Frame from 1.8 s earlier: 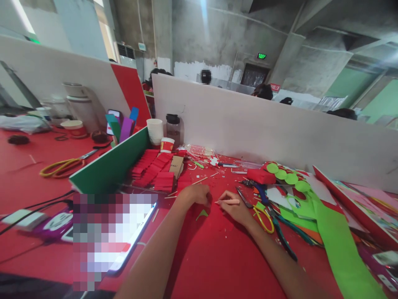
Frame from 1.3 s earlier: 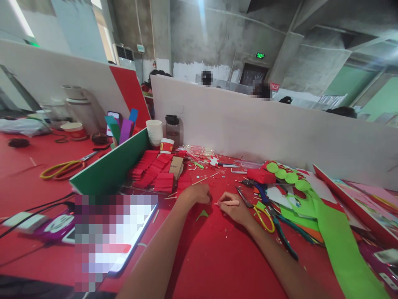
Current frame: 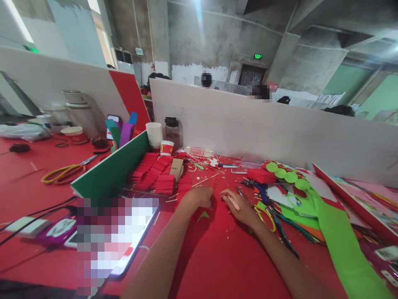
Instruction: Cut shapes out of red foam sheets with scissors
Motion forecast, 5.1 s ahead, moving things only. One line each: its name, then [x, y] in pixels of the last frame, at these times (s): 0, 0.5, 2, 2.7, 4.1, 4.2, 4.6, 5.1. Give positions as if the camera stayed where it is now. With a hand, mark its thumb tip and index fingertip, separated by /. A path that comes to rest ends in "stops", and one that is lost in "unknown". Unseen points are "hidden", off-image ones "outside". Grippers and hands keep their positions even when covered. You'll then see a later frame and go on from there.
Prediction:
pink pencil: [233, 201] [230, 208] [243, 205] [242, 204] [241, 204] [242, 205] [238, 209] [246, 192]
red foam sheet with star cutouts: [216, 207] [217, 206] [224, 209] [224, 209] [225, 210] [225, 210] [221, 207] [225, 210]
left hand: [210, 212]/[210, 207] [211, 213]/[212, 204] [210, 209]/[209, 206] [214, 208]/[214, 206] [211, 211]/[215, 213] [210, 211]/[215, 214] [213, 201]/[209, 204] [218, 212]/[216, 203]
right hand: [224, 198]/[220, 200] [219, 213]/[223, 206] [235, 205]/[237, 205] [235, 206]/[236, 206] [236, 206]/[236, 206] [236, 206]/[236, 206] [229, 206]/[232, 208] [237, 186]/[230, 185]

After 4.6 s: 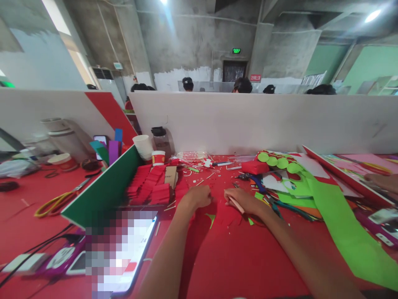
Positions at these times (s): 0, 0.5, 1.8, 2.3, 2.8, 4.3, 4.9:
pink pencil: [236, 203] [240, 186] [228, 197] [229, 198] [229, 198] [229, 195] [227, 197]
left hand: [211, 201]/[208, 204] [217, 210]/[215, 202] [215, 210]/[213, 203] stops
right hand: [227, 203]/[230, 204] [230, 182]/[224, 182] [222, 199]/[224, 201] [223, 201]/[223, 204] [223, 201]/[223, 204] [222, 199]/[223, 202] [219, 200]/[219, 202]

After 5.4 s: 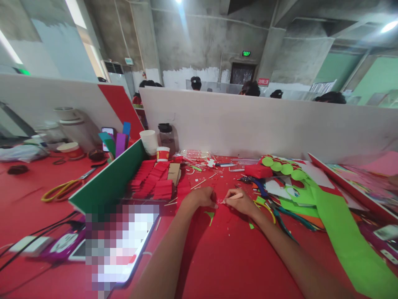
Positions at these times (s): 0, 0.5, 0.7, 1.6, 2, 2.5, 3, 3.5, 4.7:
pink pencil: [233, 198] [231, 196] [230, 196] [235, 197] [234, 197] [232, 197] [229, 198] [231, 198] [239, 188]
left hand: [215, 210]/[214, 205] [215, 210]/[214, 204] [215, 210]/[213, 204] [215, 209]/[214, 205] [215, 210]/[213, 205] [214, 209]/[213, 205] [215, 208]/[213, 204] [215, 209]/[214, 205] [205, 190]/[205, 188]
right hand: [226, 202]/[228, 205] [223, 197]/[225, 200] [223, 198]/[224, 200] [228, 201]/[231, 204] [228, 201]/[230, 204] [224, 199]/[226, 202] [221, 201]/[220, 202] [224, 201]/[226, 204] [231, 187]/[234, 188]

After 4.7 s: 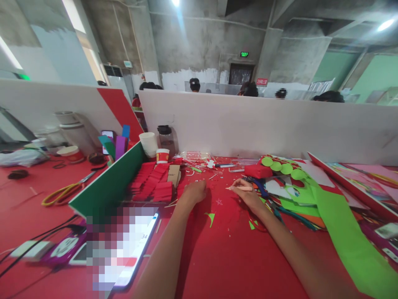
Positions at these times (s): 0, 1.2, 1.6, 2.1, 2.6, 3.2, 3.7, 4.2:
pink pencil: [239, 189] [236, 187] [234, 188] [232, 189] [230, 189] [227, 184] [212, 184] [198, 183]
left hand: [205, 192]/[205, 190] [214, 190]/[215, 188] [218, 193]/[222, 195] [221, 192]/[225, 194] [228, 191]/[227, 193] [221, 185]/[221, 186] [196, 181]/[196, 175] [219, 203]/[220, 204]
right hand: [231, 187]/[234, 189] [234, 184]/[235, 188] [233, 186]/[233, 189] [231, 189]/[231, 190] [230, 191]/[231, 192] [229, 191]/[228, 187] [225, 209]/[222, 193] [226, 212]/[224, 201]

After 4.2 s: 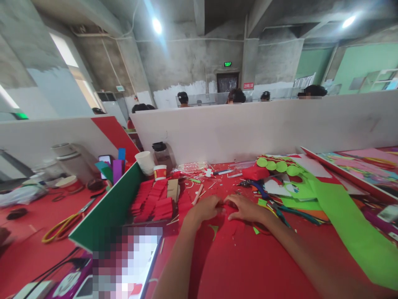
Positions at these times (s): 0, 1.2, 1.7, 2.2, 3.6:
red foam sheet with star cutouts: [223, 213] [222, 188] [214, 179] [216, 179] [202, 171]
scissors with yellow and red handles: [263, 225] [263, 225] [263, 225] [259, 209] [236, 202]
left hand: [220, 211]/[222, 212] [211, 188]/[213, 192] [211, 186]/[210, 183] [216, 186]/[210, 187] [211, 179]/[211, 185]
right hand: [229, 220]/[226, 209] [237, 193]/[236, 192] [254, 216]/[242, 198] [257, 214]/[247, 202] [232, 205]/[231, 206]

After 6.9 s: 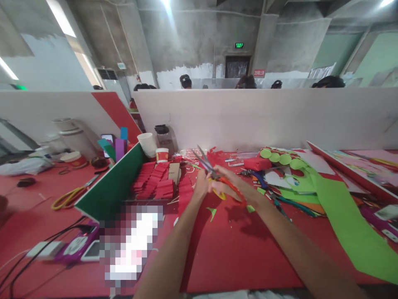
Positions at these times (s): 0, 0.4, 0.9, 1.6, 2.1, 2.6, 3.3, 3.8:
red foam sheet with star cutouts: [213, 162] [202, 156] [207, 156] stops
scissors with yellow and red handles: [216, 175] [235, 188] stops
right hand: [209, 185]/[207, 182] [227, 189]/[228, 188] [225, 184]/[226, 190] stops

